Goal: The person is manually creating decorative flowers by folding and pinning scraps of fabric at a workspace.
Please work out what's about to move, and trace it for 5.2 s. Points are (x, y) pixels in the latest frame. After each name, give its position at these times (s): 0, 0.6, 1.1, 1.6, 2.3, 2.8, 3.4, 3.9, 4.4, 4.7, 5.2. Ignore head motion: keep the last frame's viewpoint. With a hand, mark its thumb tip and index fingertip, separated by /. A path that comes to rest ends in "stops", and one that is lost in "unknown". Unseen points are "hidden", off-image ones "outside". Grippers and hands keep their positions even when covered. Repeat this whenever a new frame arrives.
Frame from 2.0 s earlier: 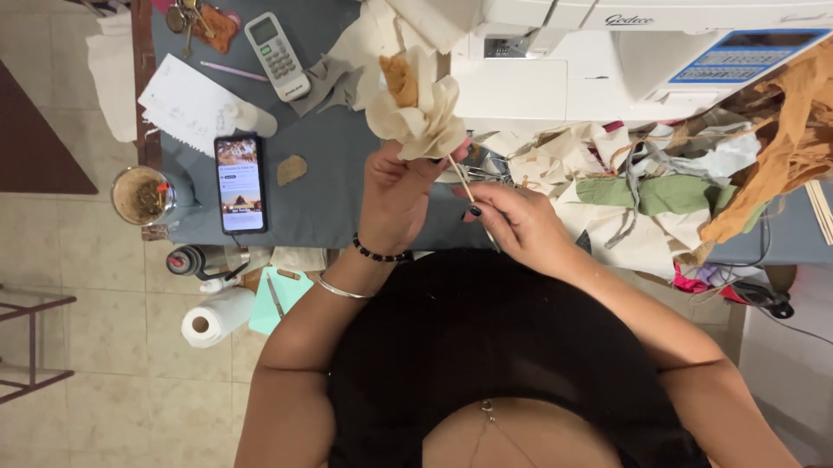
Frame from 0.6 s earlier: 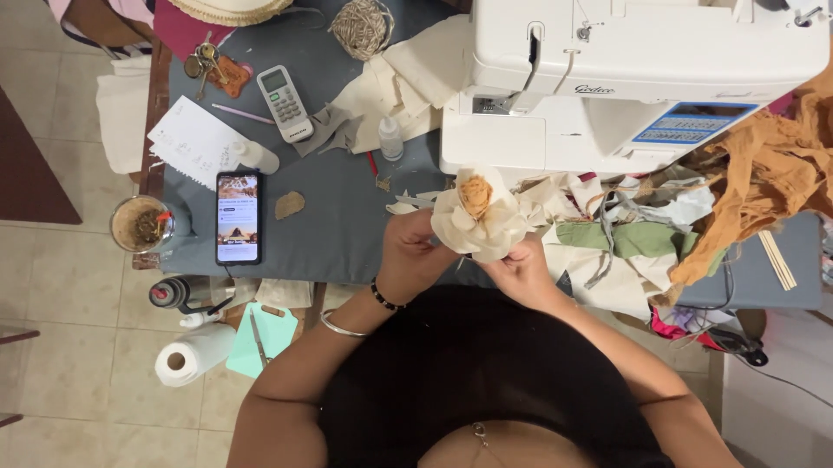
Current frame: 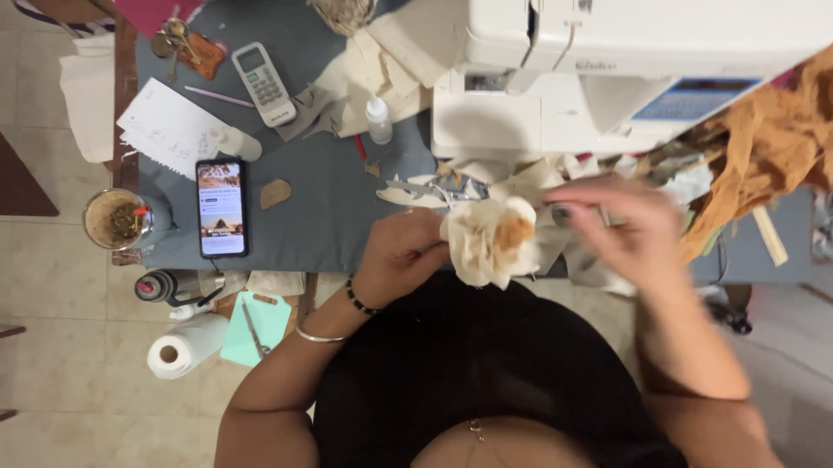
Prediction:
cream fabric flower with orange center on a stick: (491, 242) (497, 247) (498, 261) (495, 251) (489, 258) (491, 259) (499, 256) (501, 249) (496, 261) (501, 260) (482, 202)
left hand: (464, 248)/(462, 235) (459, 254)/(468, 250) (469, 273)/(479, 261) (457, 263)/(471, 253) (448, 262)/(458, 260) (456, 261)/(459, 257) (465, 264)/(468, 256) (456, 254)/(471, 247) (450, 258)/(468, 256) (457, 255)/(474, 253) (464, 219)/(470, 207)
right hand: (567, 206)/(553, 201) (551, 283)/(549, 239) (547, 273)/(533, 253) (537, 258)/(522, 243) (515, 261)/(508, 246) (515, 262)/(509, 245) (522, 261)/(513, 240) (535, 253)/(519, 238) (523, 265)/(522, 246) (521, 263)/(524, 246) (614, 182)/(616, 153)

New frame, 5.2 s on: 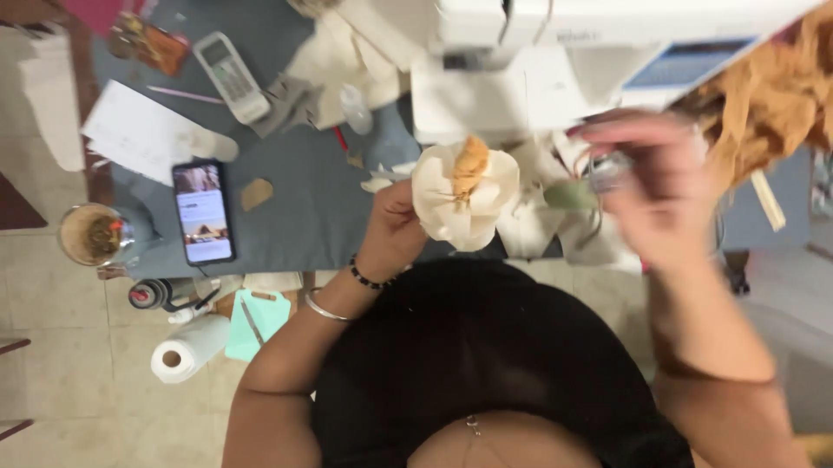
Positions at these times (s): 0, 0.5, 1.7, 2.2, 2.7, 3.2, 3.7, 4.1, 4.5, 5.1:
cream fabric flower with orange center on a stick: (465, 195) (462, 215) (495, 208) (495, 224) (504, 237) (500, 241) (499, 247) (490, 256) (482, 257) (473, 266)
left hand: (448, 213)/(453, 200) (454, 249)/(473, 213) (436, 240)/(461, 204) (443, 252)/(467, 238) (451, 245)/(464, 247) (456, 254)/(463, 251) (454, 267)/(461, 273) (438, 259)/(470, 258) (448, 253)/(452, 258) (434, 265)/(447, 269)
right hand: (602, 168)/(602, 137) (479, 204)/(488, 195) (517, 216)/(519, 180) (520, 225)/(516, 207) (528, 236)/(539, 217) (534, 235)/(534, 228) (538, 252)/(527, 236) (523, 260)/(518, 253) (514, 267)/(511, 247) (513, 274)/(507, 263)

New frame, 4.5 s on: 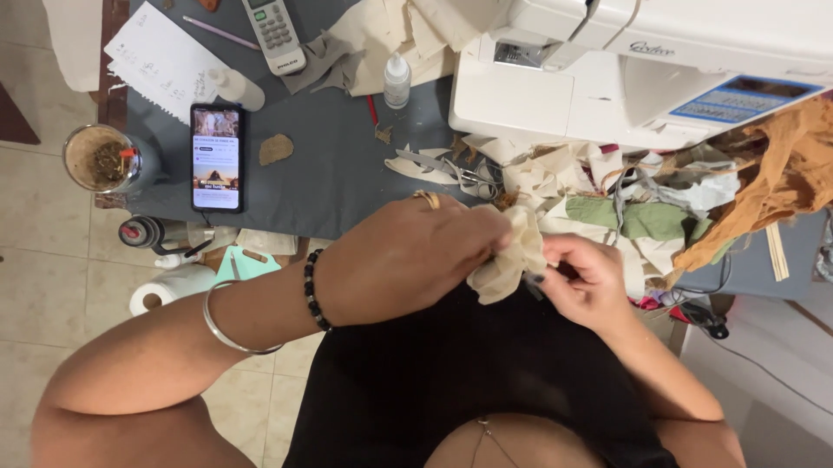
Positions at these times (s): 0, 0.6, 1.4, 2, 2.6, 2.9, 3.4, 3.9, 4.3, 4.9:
cream fabric flower with orange center on a stick: (512, 254) (501, 260) (499, 257) (516, 274) (517, 274) (507, 266) (510, 267) (501, 262) (498, 261) (508, 287)
left hand: (487, 242)/(490, 248) (463, 253)/(479, 258) (482, 272)/(490, 274) (486, 283)/(501, 279) (473, 269)/(468, 273) (458, 269)/(472, 276) (457, 277)/(496, 265) (460, 269)/(480, 249) (467, 272)/(477, 263) (460, 289)/(477, 284)
right hand: (536, 270)/(536, 250) (537, 276)/(532, 264) (528, 268)/(528, 268) (536, 278)/(537, 268) (534, 279)/(543, 276) (529, 271)/(539, 274) (535, 277)/(527, 264) (528, 274)/(534, 259) (528, 273)/(536, 264) (530, 275)/(547, 274)

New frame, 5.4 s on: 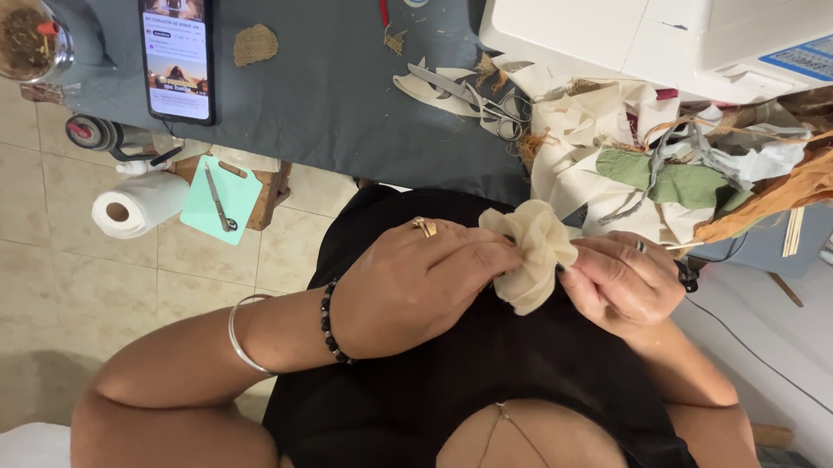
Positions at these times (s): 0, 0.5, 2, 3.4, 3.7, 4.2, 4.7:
cream fabric flower with orange center on a stick: (532, 255) (553, 263) (545, 286) (540, 270) (535, 273) (534, 273) (528, 277)
left hand: (493, 255)/(516, 258) (503, 280)/(531, 257) (502, 278)/(527, 276) (510, 258)/(520, 271) (514, 263)/(528, 270) (498, 270)/(521, 261) (510, 272)/(517, 275)
right hand: (563, 262)/(569, 253) (566, 269)/(570, 250) (569, 292)/(555, 263) (558, 258)/(556, 248) (554, 261)/(554, 259) (564, 269)/(553, 262) (553, 281)/(543, 273)

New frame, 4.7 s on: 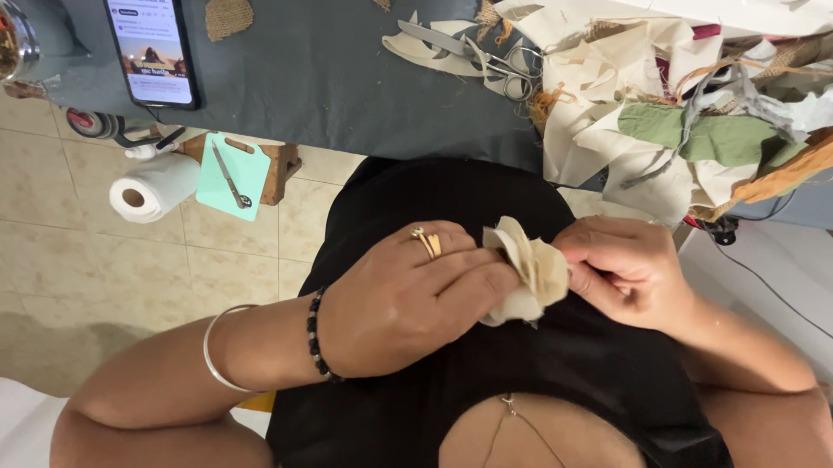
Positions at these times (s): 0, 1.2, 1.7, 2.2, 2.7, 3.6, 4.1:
cream fabric flower with orange center on a stick: (527, 270) (542, 268) (540, 279) (536, 274) (532, 271) (543, 261) (541, 251)
left hand: (502, 274)/(511, 276) (500, 269)/(524, 252) (507, 278)/(522, 270) (509, 268)/(523, 266) (501, 275)/(513, 265) (513, 274)/(527, 256) (498, 268)/(515, 242)
right hand: (559, 270)/(549, 260) (576, 262)/(577, 241) (584, 275)/(580, 256) (561, 276)/(547, 281) (570, 273)/(583, 261) (573, 307)/(573, 262) (576, 256)/(584, 244)

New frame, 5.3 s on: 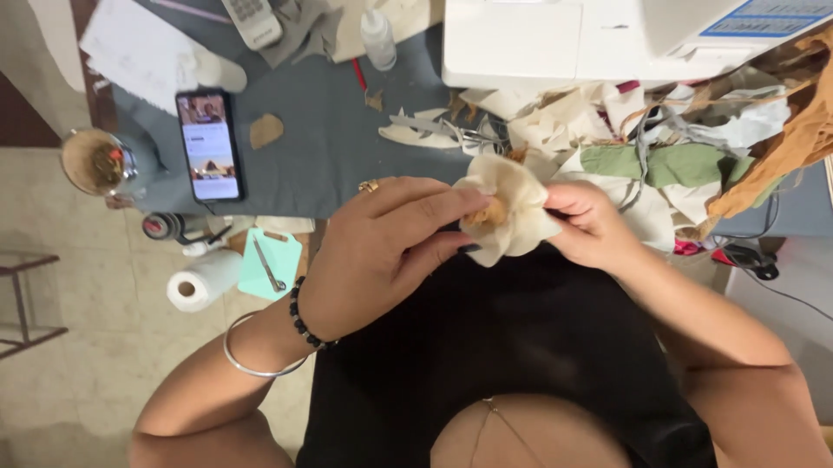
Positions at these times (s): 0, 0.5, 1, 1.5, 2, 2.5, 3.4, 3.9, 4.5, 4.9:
cream fabric flower with orange center on a stick: (505, 209) (528, 187) (561, 175) (540, 190) (549, 181) (548, 172) (514, 141) (495, 164) (508, 144) (496, 167)
left hand: (469, 236)/(480, 197) (521, 188)/(534, 165) (532, 169)/(566, 161) (522, 179)/(536, 185) (535, 181)/(547, 181) (565, 207)/(602, 153) (527, 182)/(535, 101) (549, 215)/(545, 155) (518, 225)/(509, 101) (530, 223)/(534, 153)
right hand: (527, 222)/(511, 211) (542, 202)/(530, 194) (553, 188)/(543, 180) (529, 211)/(522, 212) (539, 213)/(518, 201) (540, 187)/(544, 182) (494, 164)/(510, 138) (492, 169)/(505, 163) (499, 160)/(507, 151) (475, 197)/(492, 172)

